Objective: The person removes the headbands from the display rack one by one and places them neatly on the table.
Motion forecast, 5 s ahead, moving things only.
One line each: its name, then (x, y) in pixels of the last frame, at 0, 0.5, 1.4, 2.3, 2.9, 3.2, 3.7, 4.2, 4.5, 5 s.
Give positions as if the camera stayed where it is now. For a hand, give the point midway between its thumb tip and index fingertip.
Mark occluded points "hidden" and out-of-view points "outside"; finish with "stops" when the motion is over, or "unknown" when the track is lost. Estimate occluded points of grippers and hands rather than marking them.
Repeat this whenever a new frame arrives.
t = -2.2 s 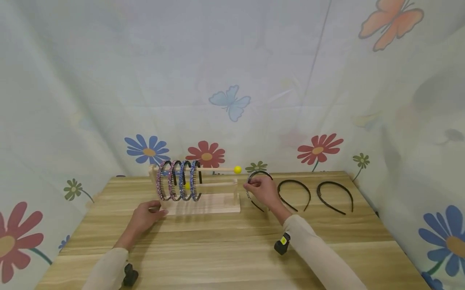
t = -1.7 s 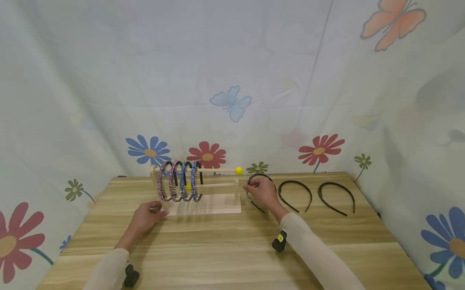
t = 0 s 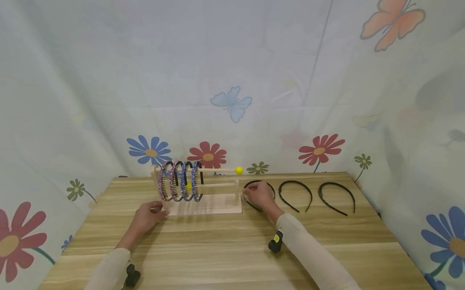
blue-purple beaded headband: (197, 181) (197, 181) (197, 181) (197, 181) (197, 179) (196, 180) (198, 180) (205, 176) (208, 174) (211, 172)
right hand: (240, 187) (245, 179) (233, 182) (196, 190) (189, 191) (189, 193) (190, 194) (198, 189) (202, 186) (206, 183)

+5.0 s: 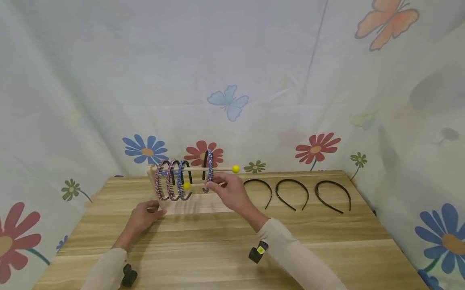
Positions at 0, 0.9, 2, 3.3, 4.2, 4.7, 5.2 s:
blue-purple beaded headband: (209, 171) (218, 164) (238, 161) (278, 166) (309, 185) (327, 199) (341, 213)
right hand: (203, 182) (212, 175) (230, 171) (263, 170) (289, 183) (306, 193) (318, 204)

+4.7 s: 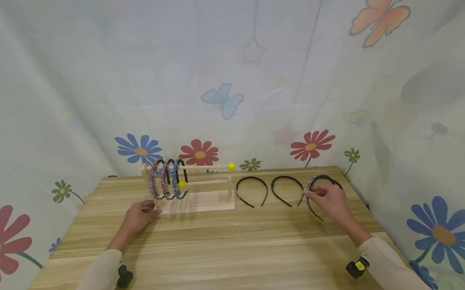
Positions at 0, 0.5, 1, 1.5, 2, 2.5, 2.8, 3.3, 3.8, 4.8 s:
blue-purple beaded headband: (321, 196) (335, 209) (350, 217) (354, 224) (355, 227) (354, 228) stops
right hand: (301, 190) (313, 200) (325, 208) (327, 213) (328, 214) (327, 218) (325, 215) (326, 214) (312, 194) (259, 179)

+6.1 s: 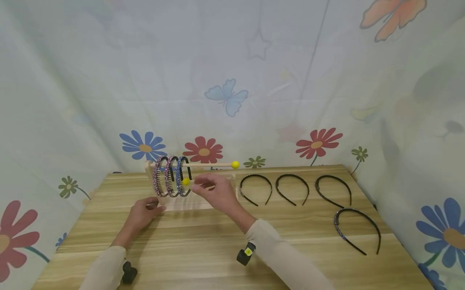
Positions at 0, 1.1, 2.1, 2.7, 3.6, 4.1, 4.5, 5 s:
blue beaded headband: (182, 176) (182, 176) (191, 173) (198, 169) (203, 162) (213, 158) (224, 155) (234, 152)
right hand: (189, 183) (175, 189) (186, 184) (193, 178) (197, 171) (206, 167) (216, 162) (226, 160)

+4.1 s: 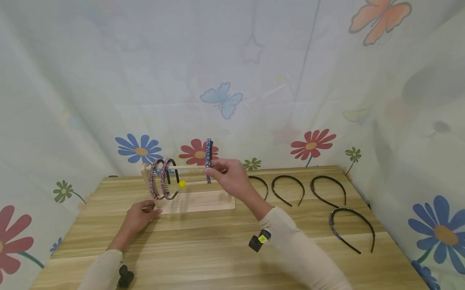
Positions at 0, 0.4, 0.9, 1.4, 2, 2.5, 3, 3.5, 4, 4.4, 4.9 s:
blue beaded headband: (209, 160) (219, 157) (229, 154) (244, 155) (265, 163) (280, 173) (292, 184) (298, 199) (304, 212) (308, 220) (310, 227)
right hand: (202, 169) (212, 164) (222, 161) (236, 162) (254, 168) (266, 173) (275, 182) (280, 193) (284, 204) (286, 211) (285, 216)

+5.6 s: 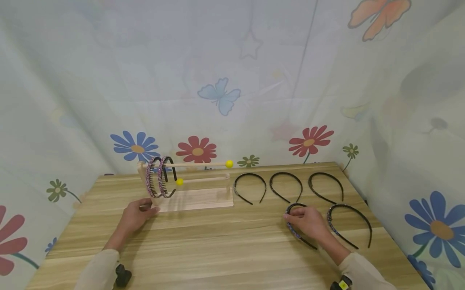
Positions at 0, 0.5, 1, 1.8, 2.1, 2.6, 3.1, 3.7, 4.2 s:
right hand: (280, 214) (280, 214) (279, 214) (258, 187) (239, 185) (207, 183) (179, 183) (160, 187) (158, 189)

